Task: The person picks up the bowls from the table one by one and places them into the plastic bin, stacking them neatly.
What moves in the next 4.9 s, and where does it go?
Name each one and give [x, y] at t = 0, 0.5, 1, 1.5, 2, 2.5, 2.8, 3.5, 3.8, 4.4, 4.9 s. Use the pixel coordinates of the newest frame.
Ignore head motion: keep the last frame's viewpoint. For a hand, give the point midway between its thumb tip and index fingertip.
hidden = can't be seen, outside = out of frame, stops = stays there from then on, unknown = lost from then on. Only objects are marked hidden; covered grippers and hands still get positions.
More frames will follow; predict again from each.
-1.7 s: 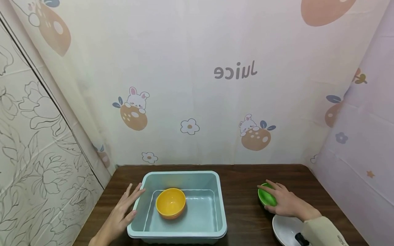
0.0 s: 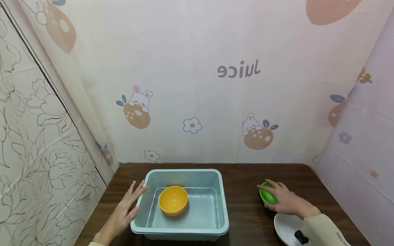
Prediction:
green plastic bowl: [272, 194] [272, 194] [272, 194] [272, 194] [272, 194] [270, 192] [269, 189] [264, 180] [263, 175] [257, 170] [255, 169]
right hand: [267, 197] [268, 197] [268, 197] [268, 196] [267, 197] [266, 196] [264, 194] [260, 185] [260, 180] [254, 176] [252, 174]

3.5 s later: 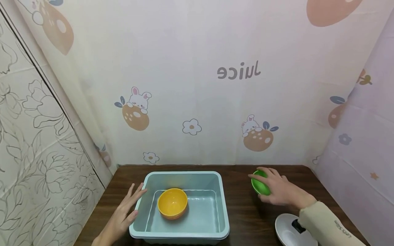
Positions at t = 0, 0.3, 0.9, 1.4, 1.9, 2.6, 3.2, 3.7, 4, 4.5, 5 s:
green plastic bowl: [264, 182] [263, 177] [257, 173] [255, 171] [252, 168] [242, 167] [237, 167] [234, 167] [231, 167] [223, 168] [221, 168]
right hand: [261, 187] [260, 182] [254, 178] [252, 176] [248, 173] [239, 173] [233, 172] [230, 172] [227, 173] [220, 174] [217, 175]

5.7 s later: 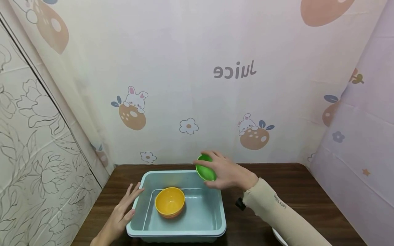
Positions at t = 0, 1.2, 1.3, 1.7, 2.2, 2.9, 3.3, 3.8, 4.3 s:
green plastic bowl: [209, 167] [194, 174] [192, 175] [188, 177] [182, 179] [177, 183] [177, 184] [175, 186] [173, 188]
right hand: [205, 174] [189, 181] [187, 182] [183, 184] [177, 187] [172, 191] [171, 193] [170, 195] [168, 197]

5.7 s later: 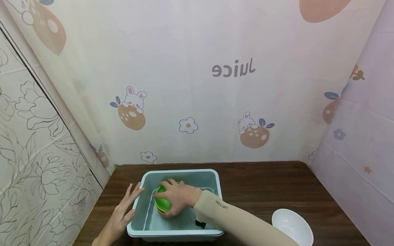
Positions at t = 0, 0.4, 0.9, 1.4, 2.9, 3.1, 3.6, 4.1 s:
right hand: [162, 207] [163, 209] [163, 210] [163, 210] [183, 181] [193, 178] [215, 176] [236, 178]

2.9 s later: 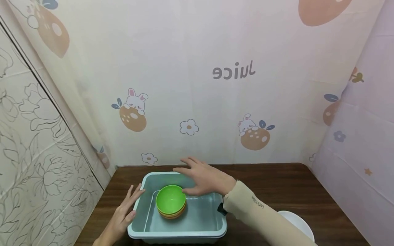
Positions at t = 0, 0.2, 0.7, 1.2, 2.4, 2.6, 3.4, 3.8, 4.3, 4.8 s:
white bowl: [294, 230] [294, 230] [294, 230] [294, 230] [294, 230] [294, 230] [294, 230] [294, 230] [290, 228] [283, 217]
right hand: [184, 182] [194, 179] [216, 177] [236, 179] [277, 208] [279, 212] [279, 224] [279, 228] [278, 228] [272, 219]

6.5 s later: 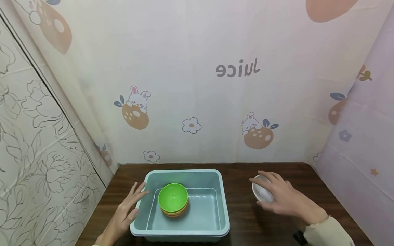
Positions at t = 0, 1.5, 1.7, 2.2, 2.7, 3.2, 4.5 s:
white bowl: [267, 190] [245, 173] [240, 172] [236, 171] [234, 172] [231, 172] [214, 170]
right hand: [259, 193] [239, 176] [235, 175] [230, 174] [227, 175] [224, 176] [207, 175]

